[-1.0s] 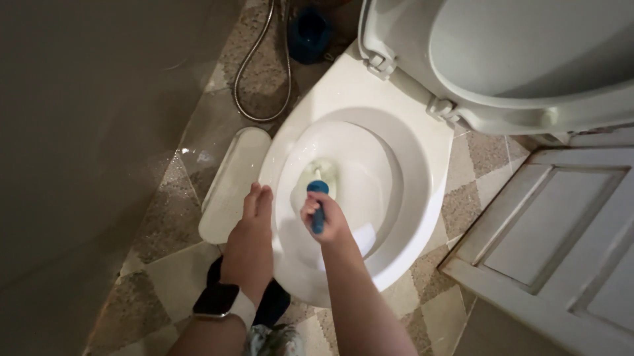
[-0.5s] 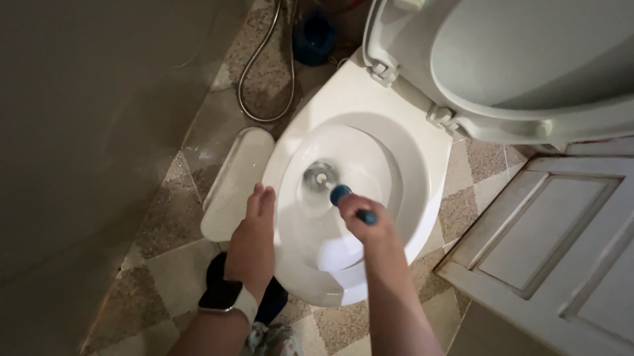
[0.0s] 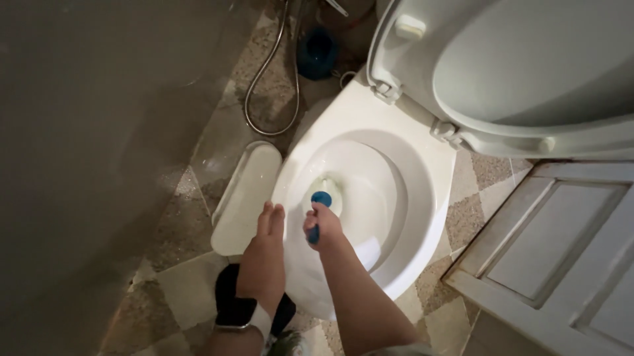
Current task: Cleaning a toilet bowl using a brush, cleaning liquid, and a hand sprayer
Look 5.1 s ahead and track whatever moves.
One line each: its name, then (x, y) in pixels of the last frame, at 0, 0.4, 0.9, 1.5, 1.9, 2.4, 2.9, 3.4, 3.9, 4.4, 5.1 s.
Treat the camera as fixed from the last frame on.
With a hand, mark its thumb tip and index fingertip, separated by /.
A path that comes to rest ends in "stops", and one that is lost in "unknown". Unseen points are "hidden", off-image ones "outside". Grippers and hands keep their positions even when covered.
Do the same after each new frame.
toilet brush with blue handle: (321, 200) (346, 238) (333, 206) (347, 246) (333, 219) (438, 214) (383, 236) (402, 212) (368, 218) (329, 238) (351, 225)
left hand: (273, 240)/(280, 205) (269, 242)/(279, 206) (273, 228)/(273, 202) (272, 240)/(273, 200) (272, 237)/(278, 199) (270, 246)/(277, 203) (272, 243)/(278, 202) (267, 243)/(273, 200) (271, 238)/(272, 199) (274, 225)/(277, 197) (269, 237)/(274, 196)
right hand: (312, 204)/(317, 212) (339, 253)/(346, 259) (329, 233)/(336, 219) (361, 292)/(355, 268) (332, 248)/(337, 243) (453, 233)/(454, 214) (384, 244)/(395, 264) (435, 204)/(430, 218) (382, 210)/(386, 221) (332, 247)/(315, 267) (353, 231)/(332, 243)

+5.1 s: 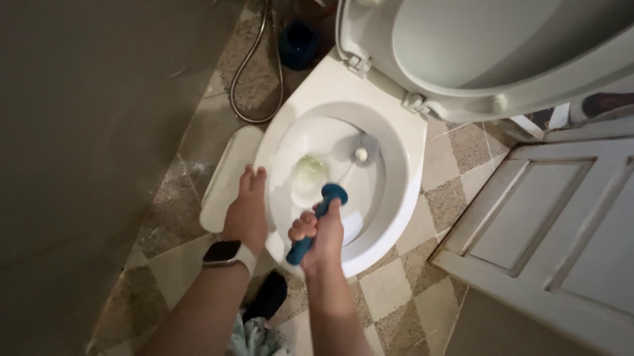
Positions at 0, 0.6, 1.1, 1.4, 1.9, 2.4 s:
toilet brush with blue handle: (334, 194) (451, 229) (431, 163) (425, 213) (305, 209) (386, 154)
right hand: (336, 200)/(316, 210) (454, 242)/(448, 234) (459, 185)/(469, 174) (418, 223)/(428, 240) (311, 218)/(312, 217) (413, 164)/(405, 164)

